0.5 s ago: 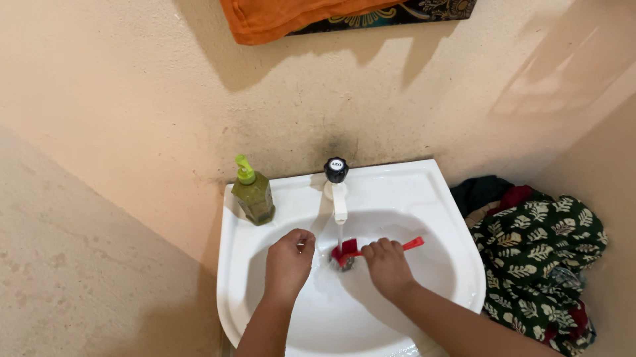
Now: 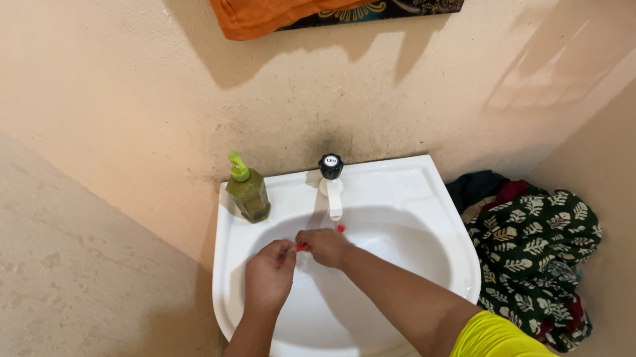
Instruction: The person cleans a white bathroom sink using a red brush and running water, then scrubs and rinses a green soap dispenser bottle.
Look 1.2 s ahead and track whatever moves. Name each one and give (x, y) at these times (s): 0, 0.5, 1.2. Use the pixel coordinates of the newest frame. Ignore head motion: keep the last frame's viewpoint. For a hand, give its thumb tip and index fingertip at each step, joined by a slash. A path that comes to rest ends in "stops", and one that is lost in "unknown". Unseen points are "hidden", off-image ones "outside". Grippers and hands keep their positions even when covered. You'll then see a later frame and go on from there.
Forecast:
red cleaning brush: (316, 241) (371, 239) (420, 253)
left hand: (292, 251)/(291, 245) (316, 240)/(317, 238) (338, 238)/(336, 238)
right hand: (315, 247)/(306, 243) (369, 253)/(361, 247) (404, 247)/(398, 246)

